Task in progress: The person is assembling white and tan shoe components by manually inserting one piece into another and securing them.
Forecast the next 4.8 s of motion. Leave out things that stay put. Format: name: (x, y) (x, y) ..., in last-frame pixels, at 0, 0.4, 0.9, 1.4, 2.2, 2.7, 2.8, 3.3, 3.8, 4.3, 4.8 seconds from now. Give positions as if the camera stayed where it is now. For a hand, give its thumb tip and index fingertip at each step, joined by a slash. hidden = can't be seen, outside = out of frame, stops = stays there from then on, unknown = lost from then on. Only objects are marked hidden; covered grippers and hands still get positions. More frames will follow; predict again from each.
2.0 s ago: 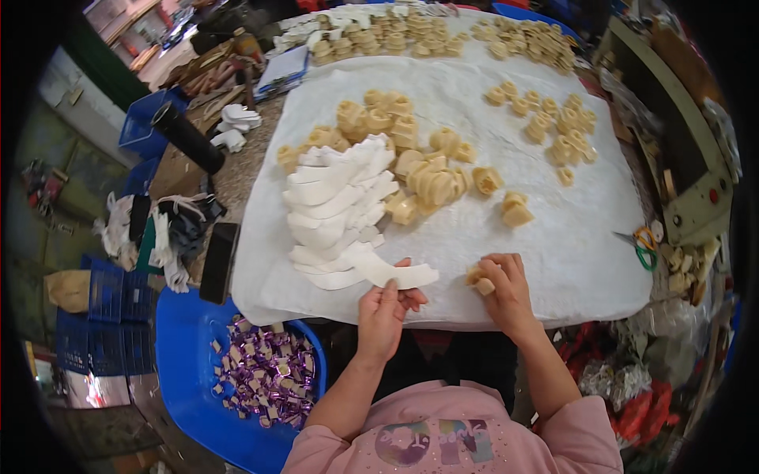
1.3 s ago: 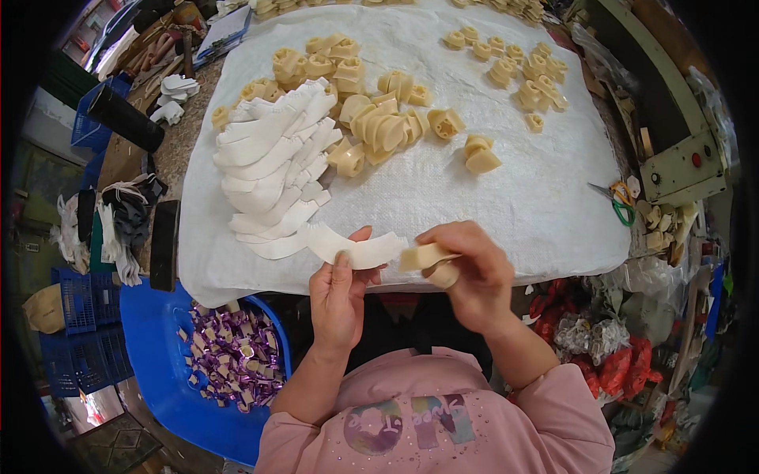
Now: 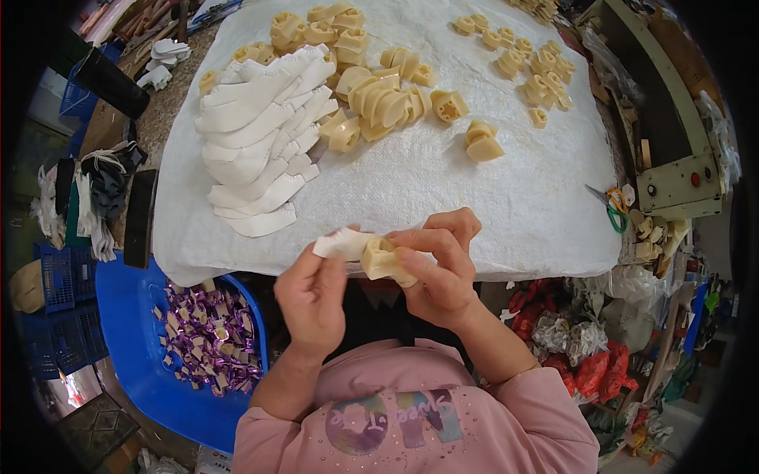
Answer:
tan plastic shoe heel: (379, 258) (376, 259) (388, 257) (400, 283) (376, 283) (402, 280) (398, 279) (405, 307) (388, 276) (397, 275) (402, 277)
purple foil strip with white backing: (342, 244) (357, 261) (378, 261) (386, 257) (401, 250) (382, 297) (378, 299) (391, 306) (364, 270) (381, 278) (385, 275)
left hand: (337, 255)/(352, 230) (355, 269)/(359, 253) (367, 276)/(373, 255) (401, 285)/(388, 283) (365, 292)/(363, 296) (389, 294)/(389, 297) (391, 293)/(390, 294) (401, 306)/(388, 313) (379, 274)/(370, 261) (395, 280)/(384, 272) (397, 308)/(396, 295)
right hand: (394, 265)/(394, 256) (401, 276)/(395, 271) (403, 266)/(394, 258) (405, 293)/(397, 285) (408, 275)/(398, 263) (430, 281)/(405, 266) (426, 282)/(400, 264) (410, 301)/(394, 264) (410, 270)/(394, 244) (398, 274)/(401, 263) (403, 294)/(396, 231)

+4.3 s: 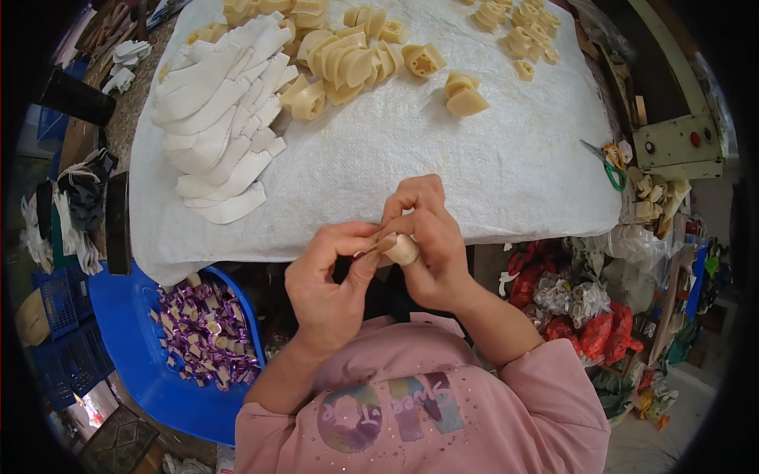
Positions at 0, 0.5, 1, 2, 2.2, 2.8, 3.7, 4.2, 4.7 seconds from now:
tan plastic shoe heel: (379, 249) (384, 251) (368, 259) (358, 254) (360, 248) (365, 238) (372, 254) (369, 243) (351, 235)
purple foil strip with white backing: (362, 254) (364, 250) (357, 241) (353, 246) (347, 232) (365, 259) (379, 229) (374, 216) (358, 209)
left hand: (377, 254)/(366, 246) (381, 286)/(379, 272) (352, 255)/(354, 208) (352, 255)/(349, 208) (328, 243)/(336, 188) (384, 262)/(353, 213) (390, 262)/(355, 234) (388, 242)/(349, 229) (372, 235)/(334, 216)
right hand: (381, 247)/(382, 235) (387, 270)/(372, 200) (370, 266)/(367, 221) (369, 262)/(347, 230) (376, 244)/(345, 218) (382, 234)/(373, 220) (394, 231)/(371, 229) (403, 221)/(369, 216) (389, 215)/(360, 205)

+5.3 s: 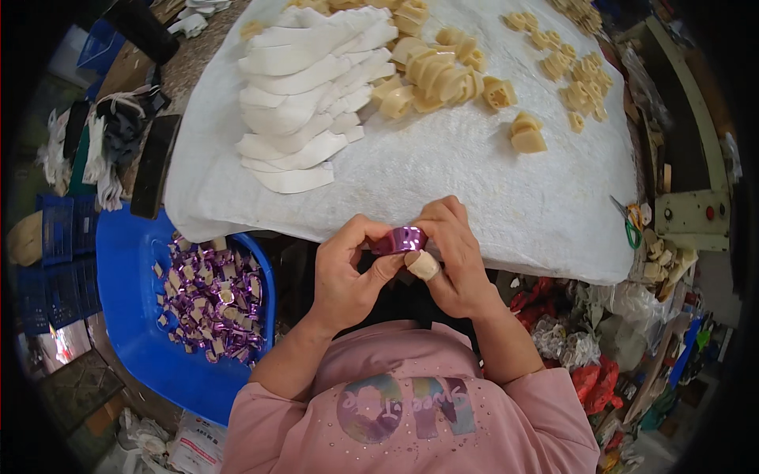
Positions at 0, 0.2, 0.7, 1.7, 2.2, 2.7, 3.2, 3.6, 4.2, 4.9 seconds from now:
tan plastic shoe heel: (400, 241) (354, 239) hidden hidden hidden hidden hidden hidden hidden hidden
purple foil strip with white backing: (402, 239) (359, 237) hidden hidden hidden hidden hidden hidden hidden hidden
purple foil strip with white backing: (293, 182) (293, 182) (293, 182) (296, 207) (392, 170) (371, 180) (421, 180) (427, 185) (424, 207) (400, 194)
purple foil strip with white backing: hidden hidden hidden (296, 203) (391, 164) (366, 176) (410, 180) (414, 184) (417, 204) (393, 189)
left hand: (406, 256)/(396, 233) (361, 251)/(349, 235) (193, 287)/(175, 272) (267, 160)/(266, 166) (268, 182)/(261, 172) (363, 214)/(362, 190) (398, 224)/(411, 189) (398, 229)/(418, 194) (407, 224)/(413, 203) (392, 205)/(395, 205)
right hand: (406, 263)/(408, 234) (379, 254)/(377, 223) (343, 195)/(328, 175) (330, 230)/(326, 225) (415, 219)/(408, 202) (403, 233)/(402, 218) (421, 215)/(413, 202) (433, 217)/(417, 206) (435, 223)/(424, 215) (416, 236)/(425, 213)

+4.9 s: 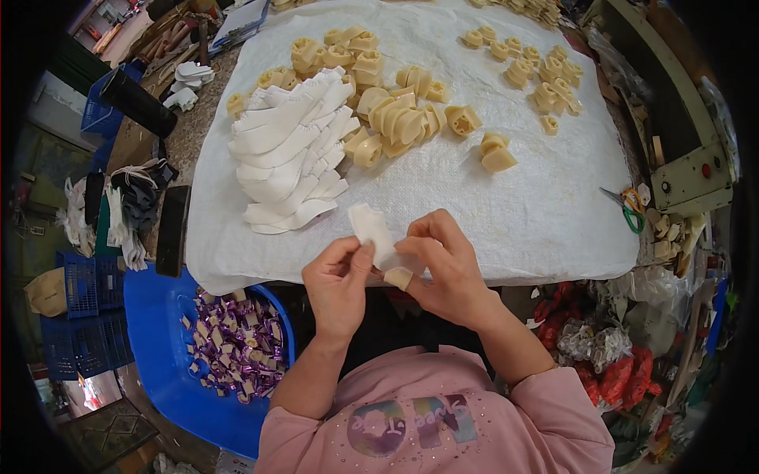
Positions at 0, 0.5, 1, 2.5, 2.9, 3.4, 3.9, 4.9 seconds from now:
purple foil strip with white backing: (375, 237) (369, 232) (375, 241) (469, 224) (443, 240) (388, 246) (382, 254) (379, 258)
purple foil strip with white backing: (371, 233) (365, 229) (368, 238) (310, 243) (348, 239) stops
tan plastic shoe heel: (498, 159) (498, 159) (498, 159) (498, 159) (498, 159) (504, 158) (491, 188) (430, 275)
tan plastic shoe heel: (493, 148) (493, 148) (493, 148) (493, 148) (493, 148) (498, 149) (482, 178) (469, 199)
left hand: (372, 247)/(376, 246) (367, 245)/(375, 242) (352, 235)/(360, 238) (271, 243)/(271, 233) (362, 273)/(349, 231) (372, 240)/(395, 227) (368, 246)/(392, 235) (363, 262)/(391, 244)
right hand: (398, 271)/(400, 250) (407, 269)/(401, 260) (407, 274)/(401, 259) (509, 213)/(502, 214) (457, 251)/(459, 233) (496, 158)/(510, 142) (487, 201)/(488, 168) (435, 280)/(447, 257)

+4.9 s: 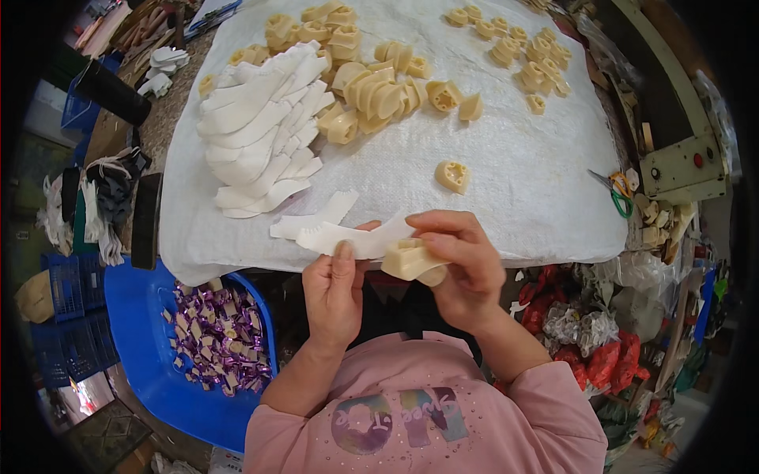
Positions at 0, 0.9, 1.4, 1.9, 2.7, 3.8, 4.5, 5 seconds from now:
purple foil strip with white backing: (353, 241) (346, 250) (360, 256) (379, 259) (358, 278) (371, 288) (379, 293) (367, 269)
tan plastic shoe heel: (409, 258) (383, 254) (380, 250) (393, 261) (371, 250) (391, 268) (390, 276) (385, 260)
left hand: (337, 245)/(367, 226) (352, 262)/(373, 241) (357, 258)/(363, 245) (377, 266)/(373, 247) (366, 264)/(363, 265) (382, 283)/(382, 280) (381, 282)/(378, 286) (386, 267)/(377, 256)
right hand: (415, 263)/(427, 238) (394, 257)/(395, 245) (403, 274)/(393, 269) (398, 273)/(393, 263) (394, 274)/(387, 256) (409, 272)/(391, 262) (391, 272)/(379, 234) (391, 266)/(389, 248)

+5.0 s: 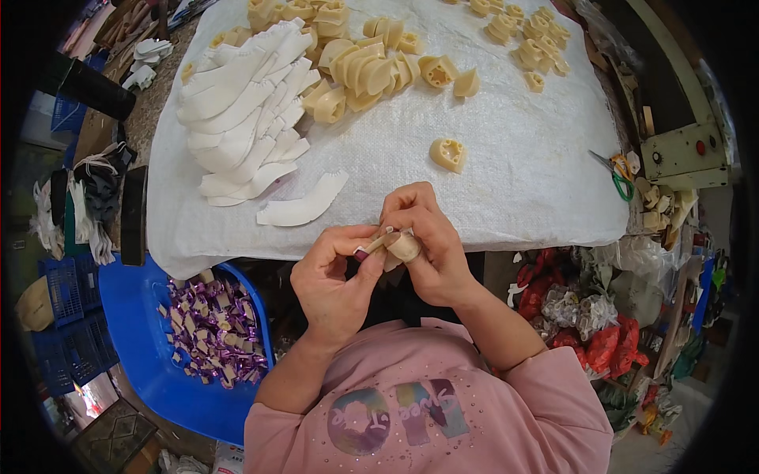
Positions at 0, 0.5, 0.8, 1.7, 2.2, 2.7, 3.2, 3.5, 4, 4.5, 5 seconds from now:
purple foil strip with white backing: (362, 254) (379, 256) (390, 258) (435, 292) (383, 242) (372, 230) (376, 256) (379, 234) (352, 233) (379, 259) (398, 284)
tan plastic shoe heel: (379, 243) (398, 259) (408, 255) (430, 273) (391, 258) (381, 252) (391, 277) (380, 255) (367, 245) (381, 238) (408, 268)
left hand: (382, 251)/(372, 239) (391, 254)/(384, 251) (405, 288)/(406, 268) (412, 264)/(409, 207) (371, 246)/(371, 204) (339, 245)/(369, 192) (376, 265)/(384, 210) (359, 239)/(369, 197) (334, 243)/(348, 190) (378, 258)/(364, 218) (385, 278)/(398, 238)
right hand: (386, 249)/(384, 231) (409, 259)/(411, 238) (415, 269)/(406, 219) (417, 243)/(411, 247) (401, 266)/(371, 234) (410, 232)/(371, 218) (386, 248)/(374, 253) (396, 237)/(362, 220) (391, 244)/(391, 221) (403, 216)/(386, 224) (413, 240)/(413, 245)

